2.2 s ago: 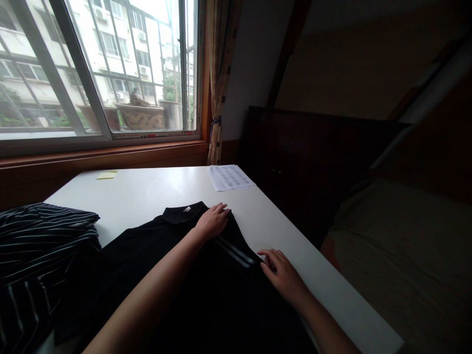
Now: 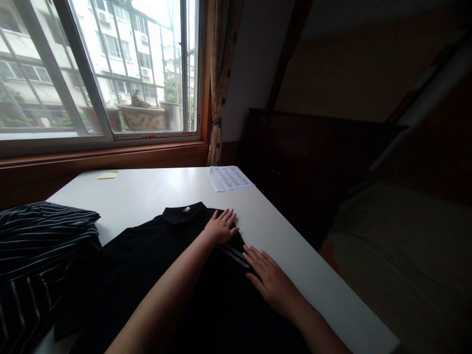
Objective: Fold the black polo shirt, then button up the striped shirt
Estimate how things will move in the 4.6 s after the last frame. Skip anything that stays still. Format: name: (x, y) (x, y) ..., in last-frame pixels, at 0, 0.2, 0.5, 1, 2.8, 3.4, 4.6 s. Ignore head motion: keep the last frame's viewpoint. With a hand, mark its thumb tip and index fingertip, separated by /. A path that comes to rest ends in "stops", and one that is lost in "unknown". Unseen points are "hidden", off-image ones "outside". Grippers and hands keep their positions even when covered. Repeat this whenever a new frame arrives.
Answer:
left hand: (239, 229)/(238, 215) (238, 227)/(238, 213) (237, 226)/(240, 213) (243, 242)/(240, 224) (233, 231)/(236, 227) (232, 232)/(236, 230) (235, 232)/(234, 220)
right hand: (249, 276)/(241, 254) (254, 276)/(242, 264) (257, 277)/(243, 269) (256, 281)/(243, 275) (267, 265)/(265, 275) (263, 263)/(258, 260) (254, 275)/(241, 264)

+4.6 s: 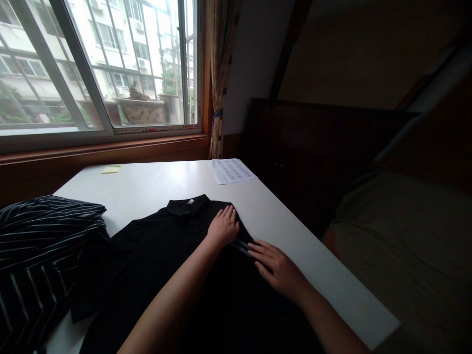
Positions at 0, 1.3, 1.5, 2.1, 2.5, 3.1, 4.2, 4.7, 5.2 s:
left hand: (239, 223)/(238, 211) (235, 215)/(234, 203) (235, 216)/(237, 202) (243, 230)/(241, 214) (240, 222)/(240, 210) (232, 257)/(236, 240) (230, 249)/(232, 237) (224, 245)/(222, 230) (219, 242)/(220, 230)
right hand: (258, 263)/(246, 253) (260, 263)/(248, 256) (260, 263)/(248, 257) (261, 263)/(248, 256) (261, 263)/(248, 256) (260, 262)/(249, 257) (260, 262)/(248, 257) (250, 265)/(239, 250) (229, 256)/(220, 239)

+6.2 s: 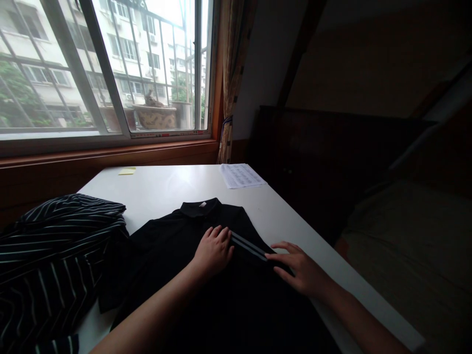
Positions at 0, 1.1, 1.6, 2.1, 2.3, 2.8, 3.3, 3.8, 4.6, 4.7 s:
black polo shirt: (206, 278) (205, 275) (205, 277) (205, 280) (206, 283) (212, 286) (226, 281) (225, 278) (222, 273) (221, 273)
left hand: (234, 247)/(233, 233) (233, 247)/(233, 237) (225, 238)/(224, 239) (212, 232)/(209, 229) (213, 235)/(209, 225) (199, 259)/(198, 240) (215, 242)/(209, 227) (198, 246)/(196, 229) (159, 233)/(156, 224) (153, 235)/(151, 230)
right hand: (277, 269)/(267, 257) (227, 219)/(225, 208) (225, 220)/(220, 210) (228, 220)/(224, 212) (234, 225)/(230, 217) (245, 235)/(242, 223) (262, 236)/(257, 224) (221, 239)/(208, 230) (193, 224)/(193, 213) (193, 224)/(193, 213)

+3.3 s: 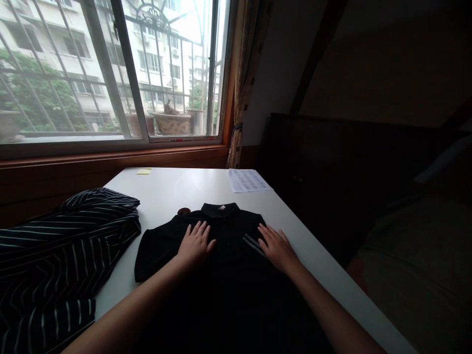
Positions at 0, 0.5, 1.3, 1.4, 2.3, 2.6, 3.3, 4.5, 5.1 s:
black polo shirt: (222, 278) (220, 274) (218, 270) (218, 270) (216, 270) (216, 270) (217, 272) (214, 272) (212, 272)
left hand: (214, 240)/(210, 227) (198, 242)/(198, 227) (165, 226)/(163, 219) (160, 228)/(159, 223) (147, 227)/(147, 230) (145, 228)/(146, 226) (142, 227)/(144, 224) (146, 222)/(146, 225) (147, 220)/(149, 207)
right hand: (260, 240)/(257, 228) (219, 238)/(209, 228) (196, 222)/(197, 212) (196, 222)/(197, 212) (178, 230)/(182, 216) (180, 228)/(186, 215) (184, 227)/(191, 214) (144, 332)/(144, 288) (161, 294)/(155, 277)

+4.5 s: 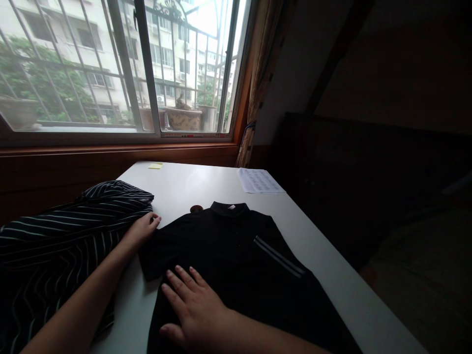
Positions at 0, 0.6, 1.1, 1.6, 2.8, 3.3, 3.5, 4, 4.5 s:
left hand: (161, 218)/(159, 220) (165, 216)/(166, 203) (203, 234)/(208, 217) (175, 266)/(186, 254) (171, 279)/(181, 278) (167, 279)/(182, 273) (165, 279)/(180, 275) (170, 279)/(186, 269) (178, 286)/(191, 277)
right hand: (164, 332)/(162, 286) (179, 294)/(172, 275) (190, 298)/(183, 295) (219, 239)/(219, 241) (196, 213)/(196, 208) (197, 217)/(196, 208) (196, 216)/(195, 208) (195, 214)/(193, 207) (192, 238)/(188, 228)

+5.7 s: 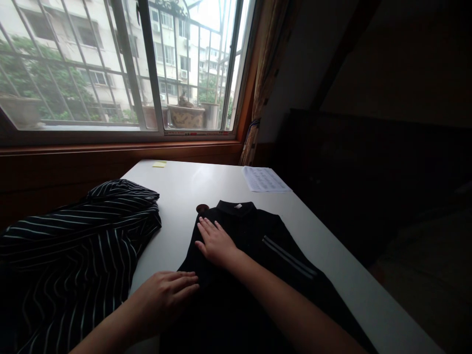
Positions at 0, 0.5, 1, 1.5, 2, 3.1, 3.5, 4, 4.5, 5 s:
left hand: (186, 296)/(205, 289) (186, 301)/(204, 292) (176, 279)/(187, 272) (169, 277)/(174, 281) (175, 276)/(184, 275) (173, 277)/(188, 274) (180, 286)/(197, 279) (182, 304)/(204, 282) (187, 301)/(203, 286) (180, 295)/(195, 291)
right hand: (196, 243)/(196, 225) (193, 241)/(195, 221) (194, 232)/(197, 215) (196, 233)/(198, 216) (203, 230)/(200, 217) (227, 252)/(223, 236) (225, 248)/(221, 232) (192, 241)/(193, 224) (190, 230)/(194, 214) (199, 224)/(198, 222)

